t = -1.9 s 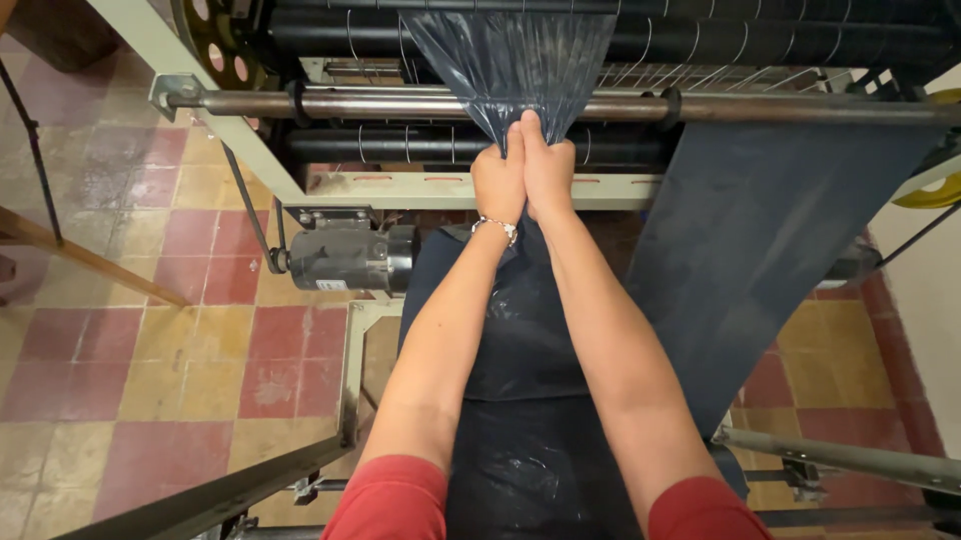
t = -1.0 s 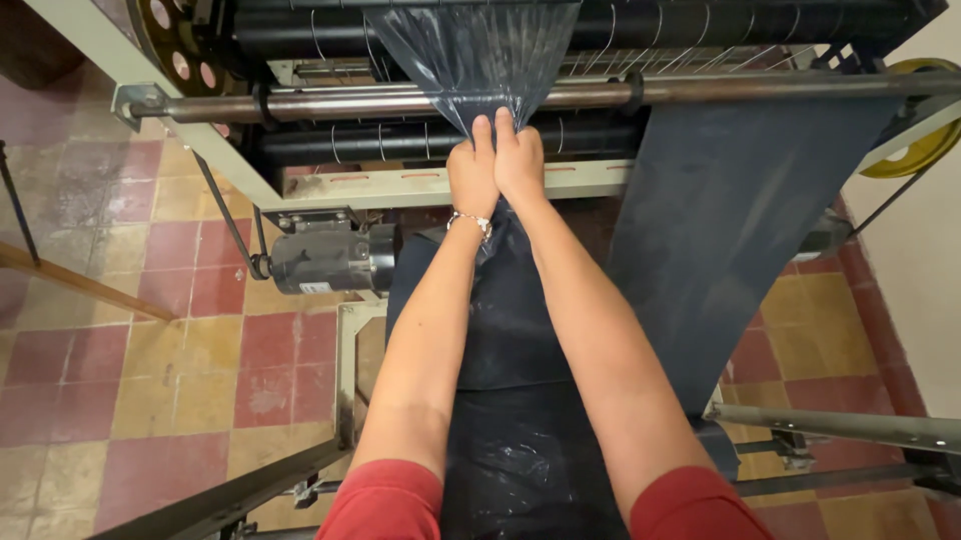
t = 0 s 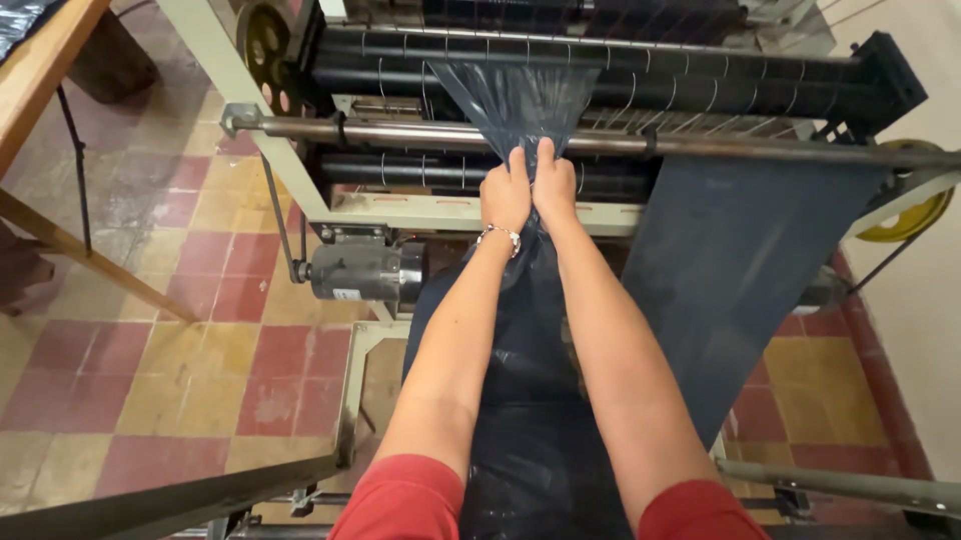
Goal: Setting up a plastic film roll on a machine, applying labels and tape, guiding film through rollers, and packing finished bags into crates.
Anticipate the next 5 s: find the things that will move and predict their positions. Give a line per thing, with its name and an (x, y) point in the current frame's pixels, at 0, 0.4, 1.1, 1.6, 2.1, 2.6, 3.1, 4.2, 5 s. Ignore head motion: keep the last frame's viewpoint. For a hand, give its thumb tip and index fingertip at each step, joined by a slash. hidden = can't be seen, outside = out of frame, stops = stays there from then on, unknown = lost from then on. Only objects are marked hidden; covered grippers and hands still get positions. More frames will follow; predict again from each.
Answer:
dark plastic film strip: (529, 158) (528, 164) (527, 244) stops
left hand: (517, 147)/(526, 173) (515, 162)/(527, 187) (461, 269)/(410, 245) outside outside outside outside outside outside
right hand: (539, 139)/(529, 179) (539, 150)/(529, 187) (612, 259)/(644, 240) (735, 510)/(736, 495) outside outside outside outside outside

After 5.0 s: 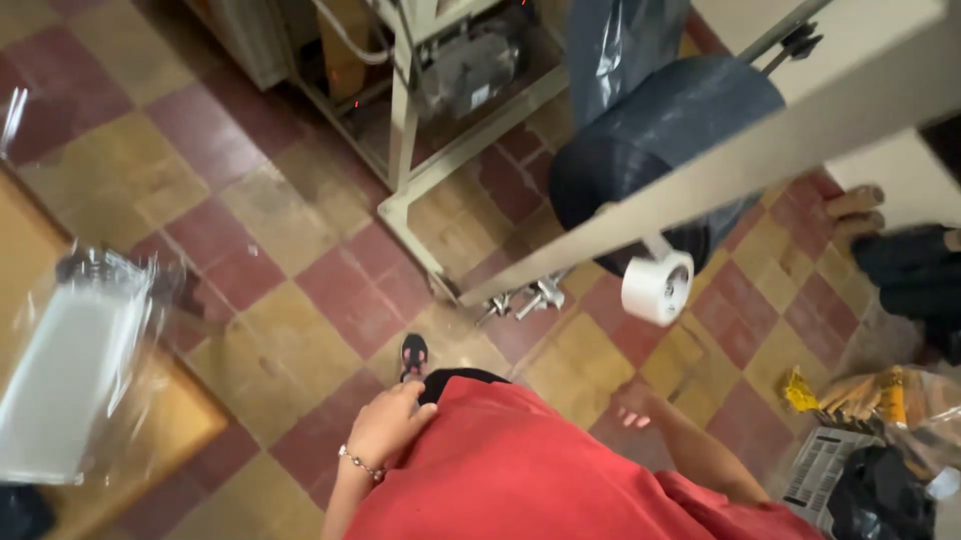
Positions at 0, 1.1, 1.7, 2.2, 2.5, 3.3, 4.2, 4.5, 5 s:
left hand: (430, 403)/(419, 400) (153, 75)/(138, 82) outside outside outside outside outside outside outside
right hand: (607, 397)/(608, 410) (346, 91)/(348, 109) outside outside outside outside outside outside outside

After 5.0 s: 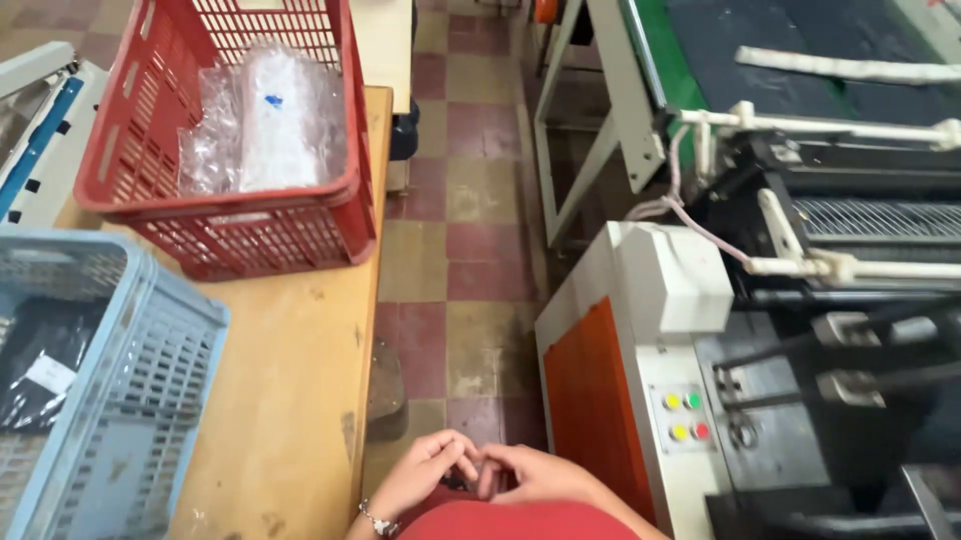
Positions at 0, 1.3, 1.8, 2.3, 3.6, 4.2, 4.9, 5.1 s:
left hand: (464, 441)/(474, 455) outside outside outside outside outside outside outside
right hand: (485, 501)/(466, 472) outside outside outside outside outside outside outside

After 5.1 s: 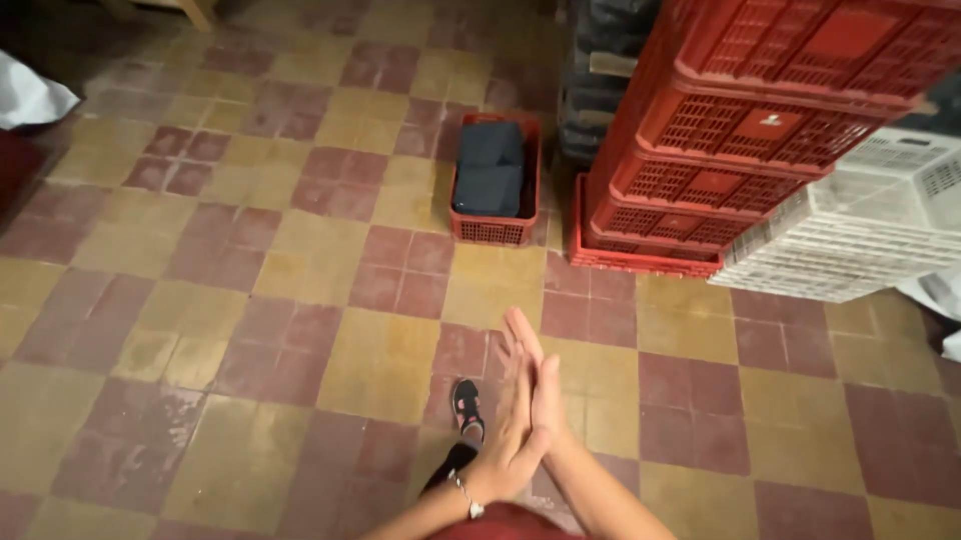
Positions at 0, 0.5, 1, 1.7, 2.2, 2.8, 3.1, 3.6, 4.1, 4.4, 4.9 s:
left hand: (547, 423)/(527, 358) (525, 228)/(515, 196) (494, 182)/(495, 176) (516, 180)/(520, 171) (506, 172)/(513, 167) (505, 186)/(513, 180) (504, 185)/(511, 178) (501, 187)/(510, 182) (486, 179)/(499, 173) (486, 178)/(499, 171) (492, 171)/(497, 157)
right hand: (551, 354)/(516, 310) (518, 178)/(509, 185) (503, 199)/(525, 205) (505, 208)/(517, 196) (501, 210)/(511, 202) (503, 210)/(513, 204) (500, 207)/(510, 203) (495, 206)/(513, 203) (478, 198)/(507, 187) (481, 198)/(507, 190) (506, 191)/(513, 191)

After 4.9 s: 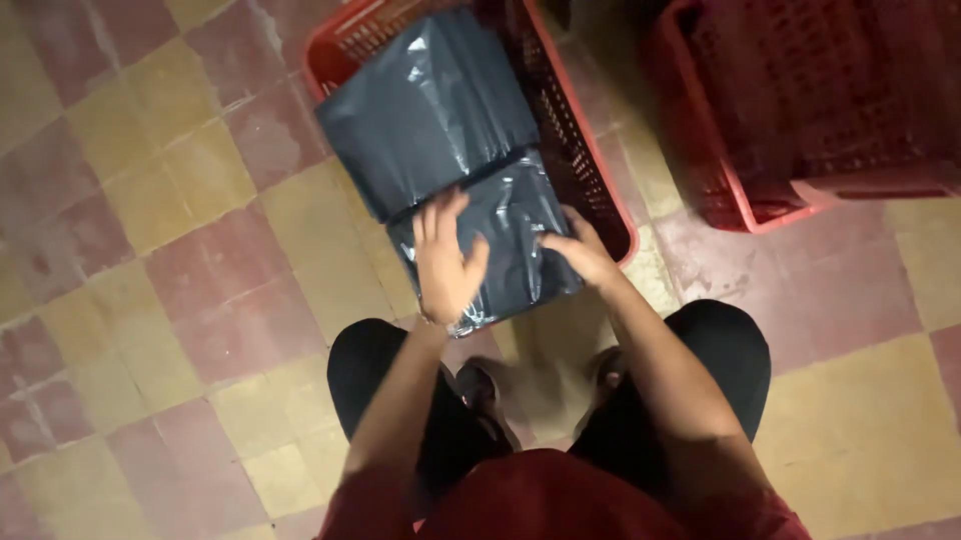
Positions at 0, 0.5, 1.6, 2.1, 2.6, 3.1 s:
stack of folded dark plastic bags: (495, 247) (457, 240) (444, 224) stops
left hand: (478, 239)/(466, 198) (482, 256)/(437, 226) (483, 253)/(436, 215) stops
right hand: (535, 236)/(545, 204) (494, 242)/(501, 189) (475, 237)/(478, 174) (488, 246)/(484, 181) (492, 238)/(486, 179) (493, 235)/(486, 176)

